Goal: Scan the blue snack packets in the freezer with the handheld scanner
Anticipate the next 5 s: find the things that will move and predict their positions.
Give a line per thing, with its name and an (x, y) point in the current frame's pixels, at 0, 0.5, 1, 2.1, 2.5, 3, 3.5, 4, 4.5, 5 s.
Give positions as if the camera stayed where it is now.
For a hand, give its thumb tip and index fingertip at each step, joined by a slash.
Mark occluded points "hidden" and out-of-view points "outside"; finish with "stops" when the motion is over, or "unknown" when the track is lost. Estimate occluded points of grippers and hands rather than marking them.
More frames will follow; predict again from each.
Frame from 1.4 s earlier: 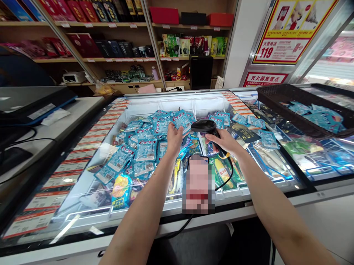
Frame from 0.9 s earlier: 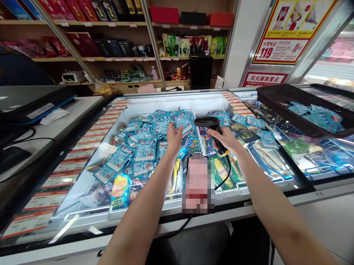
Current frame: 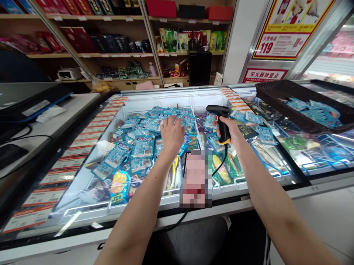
black and yellow barcode scanner: (221, 121) (222, 119) (216, 124) (208, 129) (207, 128) (207, 119) (206, 112) (221, 104) (215, 105) (207, 111)
blue snack packet: hidden (211, 136) (189, 123) (179, 121) (179, 120) (178, 121) (170, 121) hidden hidden hidden
blue snack packet: hidden hidden hidden hidden hidden hidden hidden (204, 116) (193, 112) (177, 105)
left hand: (185, 127)/(184, 120) (217, 145)/(210, 134) (188, 125)/(182, 117) (177, 122)/(170, 115) (176, 123)/(170, 115) (175, 121)/(168, 113) (169, 120)/(163, 109) (203, 117)/(198, 111) (193, 112)/(188, 107) (178, 109)/(170, 102)
right hand: (220, 117)/(217, 120) (220, 117)/(215, 119) (214, 124)/(211, 125) (205, 133)/(206, 134) (205, 134)/(205, 134) (204, 120)/(201, 120) (206, 111)/(199, 112) (222, 104)/(214, 103) (215, 105)/(208, 105) (206, 111)/(203, 114)

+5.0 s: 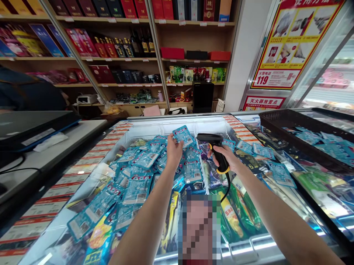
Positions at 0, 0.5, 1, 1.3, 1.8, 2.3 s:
black and yellow barcode scanner: (216, 147) (212, 150) (210, 149) (210, 148) (216, 148) (227, 141)
left hand: (183, 141)/(176, 134) (181, 140)/(174, 131) (183, 142)/(174, 132) (185, 141)/(175, 132) (183, 141)/(176, 132) (201, 148)/(204, 141)
right hand: (215, 148)/(211, 150) (209, 151)/(207, 153) (207, 151)/(205, 153) (207, 151)/(205, 153) (214, 147)/(211, 149) (227, 141)/(221, 143)

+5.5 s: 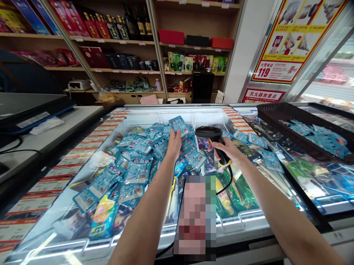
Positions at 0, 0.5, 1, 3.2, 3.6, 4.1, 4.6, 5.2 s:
black and yellow barcode scanner: (215, 140) (229, 135) (236, 143) (221, 143) (233, 142) (225, 148) (218, 151) (214, 152)
blue snack packet: hidden hidden hidden (204, 144) (196, 142) (186, 139) (183, 137) (183, 138)
right hand: (213, 144)/(210, 143) (228, 135)/(224, 135) (234, 141)/(229, 143) (219, 143)/(216, 146) (232, 143)/(226, 138) (221, 152)/(218, 153) (216, 159)/(214, 159) (212, 161)/(210, 162)

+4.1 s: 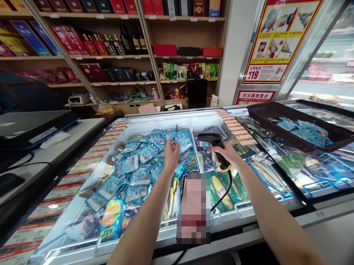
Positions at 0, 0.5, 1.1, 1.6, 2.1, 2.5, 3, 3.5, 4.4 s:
black and yellow barcode scanner: (216, 146) (210, 149) (207, 150) (206, 151) (208, 150) (207, 151) (206, 151) (216, 145) (224, 141)
blue snack packet: (182, 141) (180, 140) (180, 141) (179, 141) (170, 142) (162, 143) hidden hidden hidden
blue snack packet: hidden hidden hidden hidden hidden hidden hidden (203, 144) (212, 137)
right hand: (212, 149)/(210, 151) (208, 156)/(207, 156) (205, 159)/(204, 160) (205, 158)/(204, 159) (205, 155)/(203, 153) (204, 155)/(202, 154) (202, 156)/(201, 155) (212, 147)/(211, 147) (220, 140)/(218, 140)

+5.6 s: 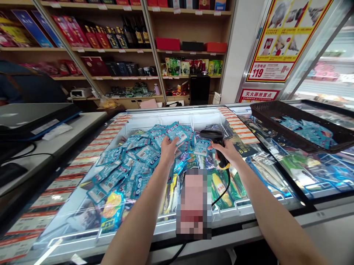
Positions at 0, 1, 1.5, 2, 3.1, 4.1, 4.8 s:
black and yellow barcode scanner: (217, 143) (210, 148) (210, 147) (211, 146) (217, 140) (215, 141) (214, 142)
blue snack packet: (177, 135) (178, 137) (175, 134) (172, 132) (163, 141) stops
blue snack packet: (202, 147) (202, 147) (202, 147) (202, 147) (202, 147) (197, 145) (196, 144)
right hand: (212, 146)/(212, 145) (207, 153)/(207, 154) (207, 153)/(207, 154) (209, 151)/(207, 151) (214, 140)/(211, 140) (212, 142)/(209, 142) (211, 143)/(208, 142)

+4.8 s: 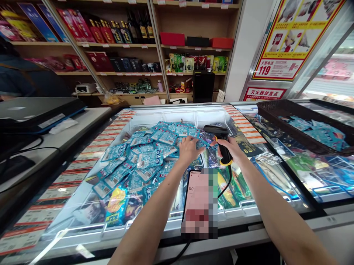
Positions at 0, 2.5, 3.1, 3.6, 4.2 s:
black and yellow barcode scanner: (221, 140) (219, 141) (235, 134) (235, 133) (232, 134)
blue snack packet: (204, 141) (168, 132) hidden hidden hidden
blue snack packet: hidden hidden (223, 146) (218, 140) (208, 140)
left hand: (204, 149)/(199, 140) (170, 134)/(163, 122) (203, 141)/(205, 135) (215, 145)/(211, 146) (199, 145)/(204, 140)
right hand: (218, 141)/(215, 140) (216, 145)/(214, 144) (232, 132)/(229, 134) (232, 132)/(229, 132) (229, 133)/(226, 134)

